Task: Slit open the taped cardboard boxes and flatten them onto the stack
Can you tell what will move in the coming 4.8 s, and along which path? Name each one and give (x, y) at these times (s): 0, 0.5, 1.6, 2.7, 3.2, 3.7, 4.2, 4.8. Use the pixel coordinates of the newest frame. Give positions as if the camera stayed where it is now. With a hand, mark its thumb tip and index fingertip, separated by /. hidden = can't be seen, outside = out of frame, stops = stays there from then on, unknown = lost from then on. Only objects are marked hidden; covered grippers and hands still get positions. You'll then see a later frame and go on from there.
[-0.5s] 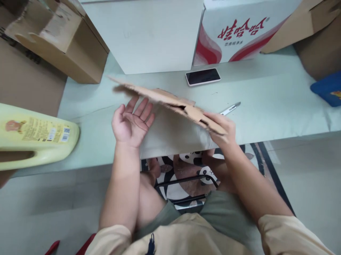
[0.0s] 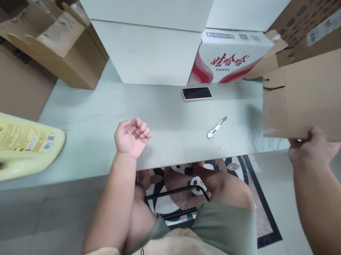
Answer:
small brown cardboard box: (304, 96) (264, 59) hidden hidden hidden hidden hidden hidden
small brown cardboard box: (64, 48) (64, 48) (32, 87) (166, 133) (162, 110) (194, 125) (185, 131) (189, 127)
white utility knife: (216, 127) (216, 127) (216, 127) (216, 127) (216, 127) (216, 127) (219, 127) (240, 148)
left hand: (131, 115)/(136, 128) (123, 114)/(128, 127) (53, 136)/(52, 140) (139, 121)/(137, 109) (116, 116)/(130, 112) (156, 126)/(150, 115) (169, 136)/(172, 124) (175, 131)/(176, 120)
right hand: (302, 129)/(320, 126) (259, 80)/(261, 79) (77, 89)/(80, 89) (187, 153)/(181, 137) (199, 156)/(188, 126) (203, 145)/(195, 143) (211, 132)/(215, 125) (240, 147)/(235, 139)

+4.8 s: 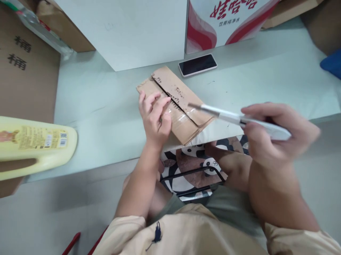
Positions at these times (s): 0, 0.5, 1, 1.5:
small brown cardboard box: (176, 105) (177, 103) (177, 104) (170, 101)
white utility knife: (242, 121) (223, 134) (222, 137) (294, 80)
left hand: (165, 113)/(169, 100) (168, 112)/(170, 99) (168, 113)/(170, 100) (156, 111)/(157, 98)
right hand: (243, 120)/(235, 111) (227, 138)/(214, 142) (222, 139)/(212, 139) (280, 109)/(269, 90)

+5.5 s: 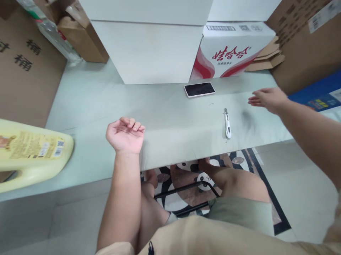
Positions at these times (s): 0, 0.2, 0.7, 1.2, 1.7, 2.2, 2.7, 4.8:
small brown cardboard box: (85, 39) (85, 39) (85, 39) (79, 36) (168, 121) (197, 125) (180, 105) hidden
left hand: (119, 120)/(123, 125) (99, 132)/(103, 136) (88, 131)/(85, 135) (95, 120)/(102, 122) (116, 120)/(126, 115) (180, 116)/(175, 112) (140, 111)/(155, 116) unknown
right hand: (253, 93)/(251, 95) (214, 92)/(211, 92) (87, 69)/(79, 58) (82, 50)/(82, 34) (195, 126)/(192, 116) (232, 136)/(215, 126) (221, 140)/(210, 120) (221, 128)/(226, 120)

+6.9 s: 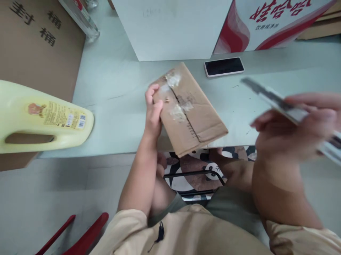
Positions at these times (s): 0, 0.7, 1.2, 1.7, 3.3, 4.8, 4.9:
small brown cardboard box: (188, 110) (196, 105) (195, 110) (193, 89) (204, 89) outside outside
white utility knife: (293, 115) (221, 109) stops
left hand: (154, 99)/(153, 87) (161, 95)/(164, 106) (158, 101)/(155, 102) unknown
right hand: (302, 103)/(268, 99) (216, 120)/(208, 111) unknown

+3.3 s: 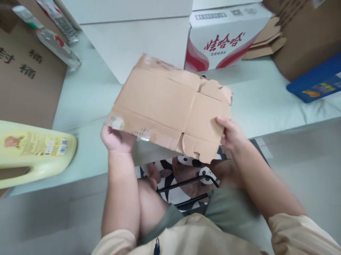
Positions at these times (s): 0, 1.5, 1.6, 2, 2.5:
small brown cardboard box: (170, 108) (230, 47) stops
left hand: (112, 115)/(124, 113) (93, 128)/(101, 113) (90, 127)/(101, 112) (81, 137)/(91, 118) (95, 129)/(99, 112)
right hand: (218, 120)/(216, 125) (92, 141)/(89, 130) (97, 129)/(97, 120) (93, 152)/(94, 133) (93, 138)/(93, 129)

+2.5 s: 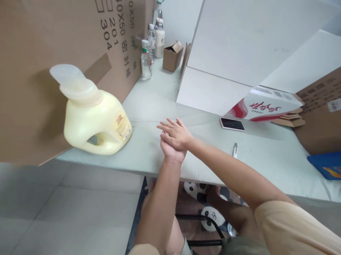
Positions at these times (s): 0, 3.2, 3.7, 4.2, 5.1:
small brown cardboard box: (173, 57) (173, 57) (173, 57) (173, 57) (162, 66)

